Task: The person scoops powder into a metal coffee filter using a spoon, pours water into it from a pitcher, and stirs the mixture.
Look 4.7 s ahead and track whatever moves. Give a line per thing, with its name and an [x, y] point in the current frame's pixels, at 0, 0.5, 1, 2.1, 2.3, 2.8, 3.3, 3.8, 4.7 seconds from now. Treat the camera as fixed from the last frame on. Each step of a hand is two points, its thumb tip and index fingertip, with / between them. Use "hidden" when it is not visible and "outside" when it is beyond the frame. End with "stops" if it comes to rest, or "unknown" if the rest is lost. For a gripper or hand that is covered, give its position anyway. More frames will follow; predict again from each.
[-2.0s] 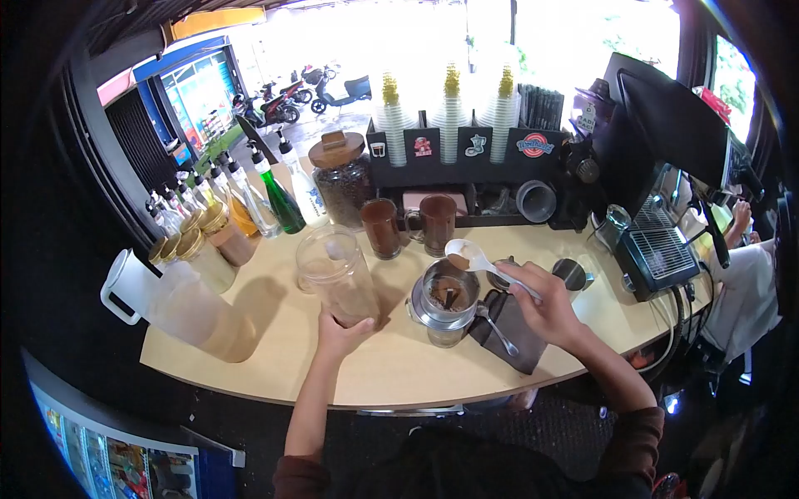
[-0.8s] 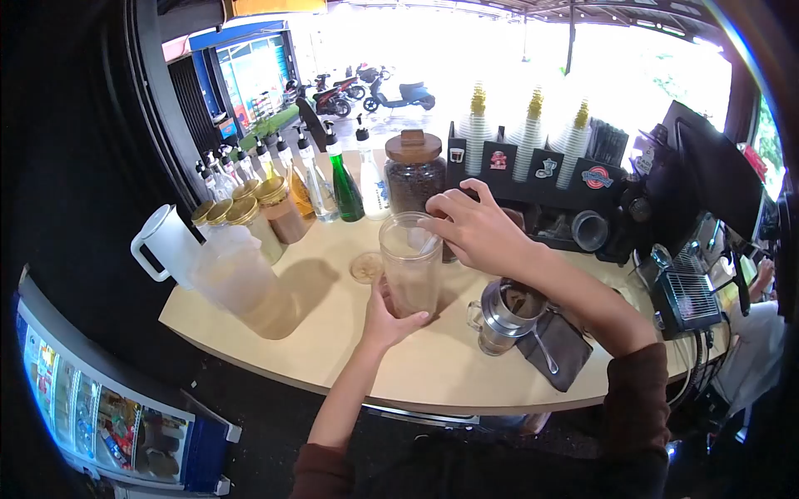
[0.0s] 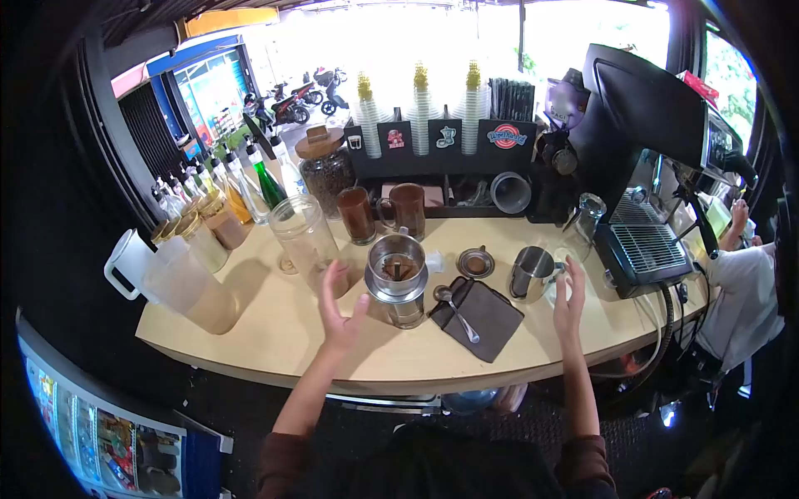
small steel pitcher: [531, 273] [532, 275] [487, 247] [392, 215] [386, 215] [384, 216] [382, 213] [390, 205] [384, 206]
left hand: [370, 296]/[337, 261] [400, 295]/[384, 248] [394, 299]/[384, 254] stops
right hand: [561, 277]/[568, 257] [556, 278]/[555, 287] [524, 234]/[532, 234] [423, 199]/[446, 192] [418, 199]/[440, 192] [417, 201]/[437, 192] [414, 200]/[435, 189] [424, 195]/[444, 186] [422, 195]/[441, 185]

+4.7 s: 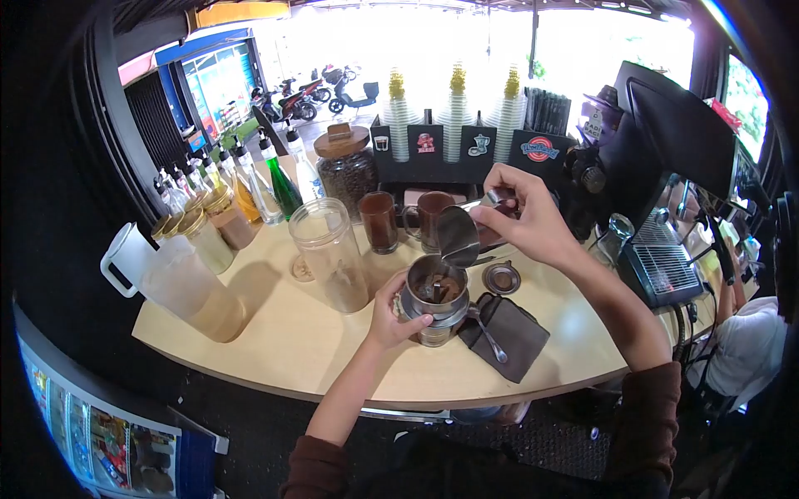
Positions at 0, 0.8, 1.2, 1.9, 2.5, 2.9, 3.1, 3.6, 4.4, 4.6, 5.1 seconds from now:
small steel pitcher: [469, 233] [561, 287] stops
metal spoon: [488, 334] [488, 334] [488, 334] [480, 323] [474, 270] [442, 284] [439, 284] [451, 274] [436, 278] [436, 279] [438, 271]
left hand: [430, 319]/[421, 272] [431, 317]/[421, 271] [430, 319]/[422, 272] [456, 316]/[432, 265] [449, 304]/[434, 243] [446, 312]/[442, 243] [443, 315]/[445, 246] [436, 320]/[448, 250] [442, 316]/[438, 247] [442, 316]/[438, 246] [448, 312]/[444, 239]
right hand: [476, 212]/[496, 203] [584, 280]/[588, 290] [524, 327]/[528, 321] [490, 341]/[493, 332] [517, 299]/[505, 275] [477, 313]/[459, 285] [478, 307]/[457, 286] [482, 300]/[475, 288] [467, 293]/[461, 285] [468, 297]/[461, 287] [467, 287]/[461, 280]

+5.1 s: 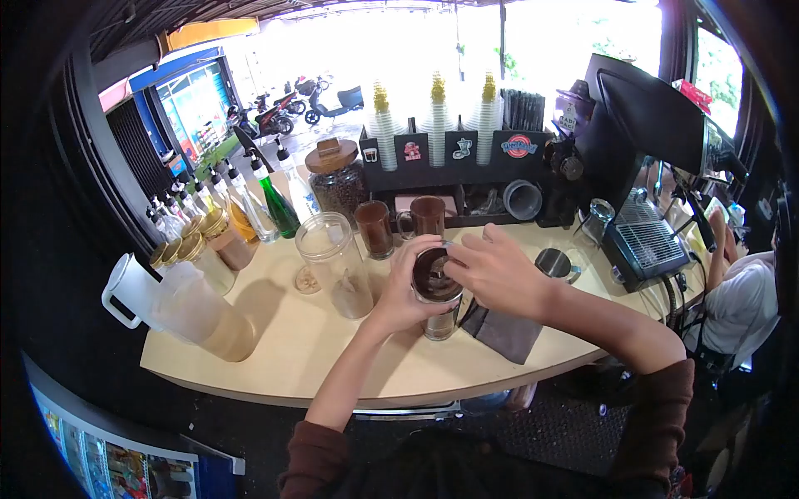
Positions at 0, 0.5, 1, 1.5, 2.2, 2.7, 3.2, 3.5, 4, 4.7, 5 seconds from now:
right hand: [467, 281]/[461, 276] [473, 282]/[462, 273] [465, 299]/[454, 283] [469, 301]/[463, 287] [474, 307]/[466, 293] [474, 279]/[466, 272] [469, 285]/[460, 274] [475, 281]/[465, 273] [463, 284]/[458, 274] [472, 282]/[467, 276] [472, 284]/[466, 277]

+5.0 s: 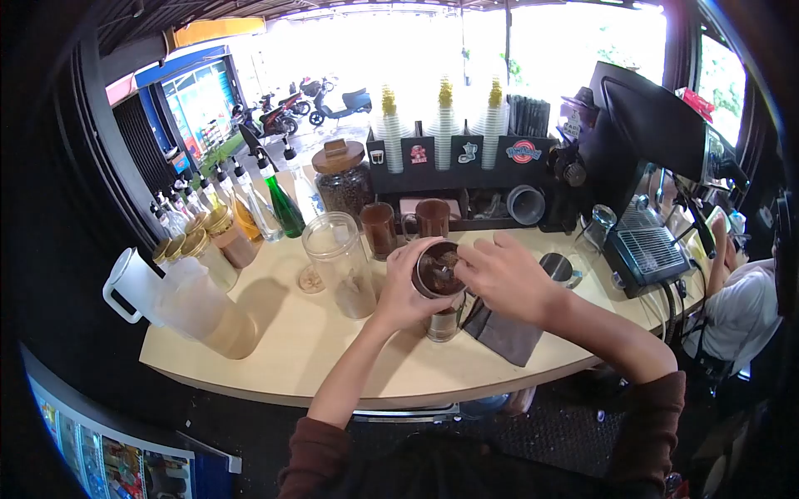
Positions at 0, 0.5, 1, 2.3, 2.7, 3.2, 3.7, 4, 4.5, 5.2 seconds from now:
metal coffee filter: [441, 271] [442, 269] [441, 274] [438, 275] [438, 271] [440, 274] [442, 283] stops
metal spoon: [449, 266] [448, 269] [454, 273] [449, 266] [453, 273] [456, 273] [459, 273] [463, 267] [454, 281] [416, 274]
left hand: [452, 302]/[443, 241] [453, 298]/[441, 239] [443, 305]/[444, 243] [441, 310]/[445, 246] [452, 296]/[424, 246] [456, 302]/[424, 250] [456, 304]/[427, 257] [450, 312]/[419, 254] [454, 286]/[452, 278] [410, 274]/[410, 269]
right hand: [476, 285]/[471, 277] [477, 285]/[474, 278] [482, 283]/[474, 276] [476, 287]/[471, 282] [482, 289]/[471, 275] [482, 285]/[471, 272] [476, 274]/[475, 261] [473, 262]/[472, 256] [518, 263]/[507, 250] [573, 264]/[571, 273]

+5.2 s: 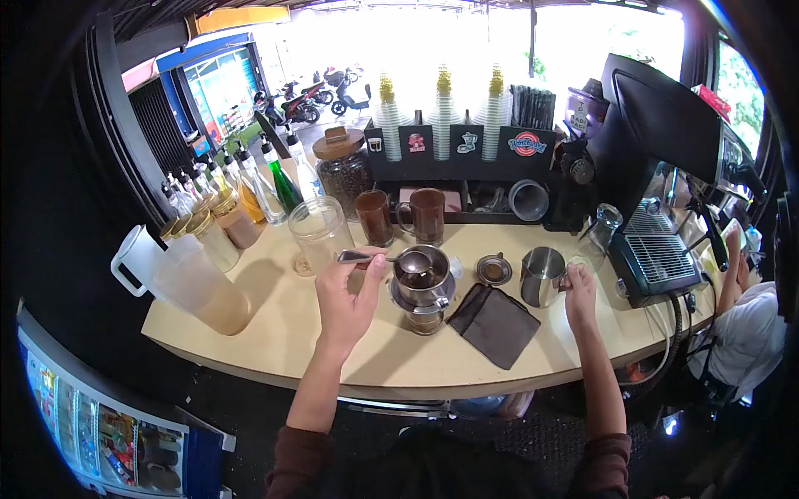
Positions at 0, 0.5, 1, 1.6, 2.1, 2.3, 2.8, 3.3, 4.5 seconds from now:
small steel pitcher: [542, 276] [474, 220] [431, 211] [424, 210] [427, 216] [430, 216] [423, 208] [408, 213] [412, 216]
metal spoon: [386, 259] [376, 258] [380, 258] [378, 260] [375, 260] [375, 259] [350, 250] [342, 255] [376, 262]
left hand: [379, 259]/[381, 254] [367, 258]/[373, 254] [371, 260]/[379, 257] [370, 261]/[377, 256] [365, 261]/[373, 259] [365, 261]/[372, 257] [341, 251]/[348, 247] [331, 258]/[338, 253] [370, 263]/[378, 259]
right hand: [571, 265]/[569, 274] [502, 202]/[522, 208] [448, 193]/[472, 192] [439, 197]/[464, 193] [443, 205]/[465, 203] [446, 207]/[470, 201] [446, 197]/[466, 195] [430, 204]/[450, 200] [437, 215]/[462, 203]

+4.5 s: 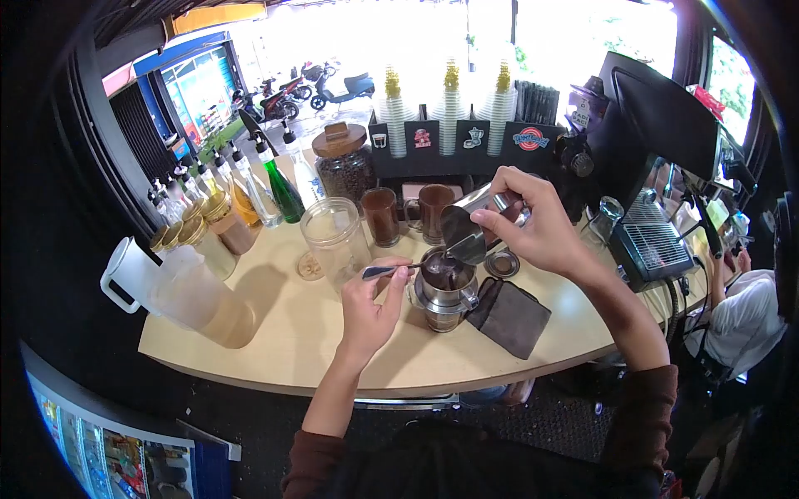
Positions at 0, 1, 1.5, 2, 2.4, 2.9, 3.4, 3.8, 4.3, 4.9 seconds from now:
metal coffee filter: [446, 281] [446, 281] [446, 281] [446, 278] [447, 266] [453, 258] [450, 256] [448, 261] stops
small steel pitcher: [476, 227] [550, 275] [563, 278] stops
metal spoon: [407, 267] [408, 271] [447, 275] [460, 290] [458, 274] [467, 277] [463, 279] [470, 273] [469, 272] [513, 258]
left hand: [402, 269]/[408, 263] [401, 274]/[404, 262] [434, 275]/[440, 260] [450, 306]/[431, 249] [458, 299]/[431, 246] [465, 293]/[432, 238] [464, 288]/[430, 232] [458, 295]/[437, 235] [452, 295]/[436, 235] [444, 291]/[435, 230]
right hand: [476, 219]/[499, 206] [571, 260]/[577, 270] [537, 277]/[543, 261] [474, 293]/[468, 277] [478, 294]/[464, 279] [471, 290]/[468, 279] [468, 299]/[469, 289] [482, 276]/[478, 276] [475, 277]/[472, 275] [531, 264]/[522, 266]

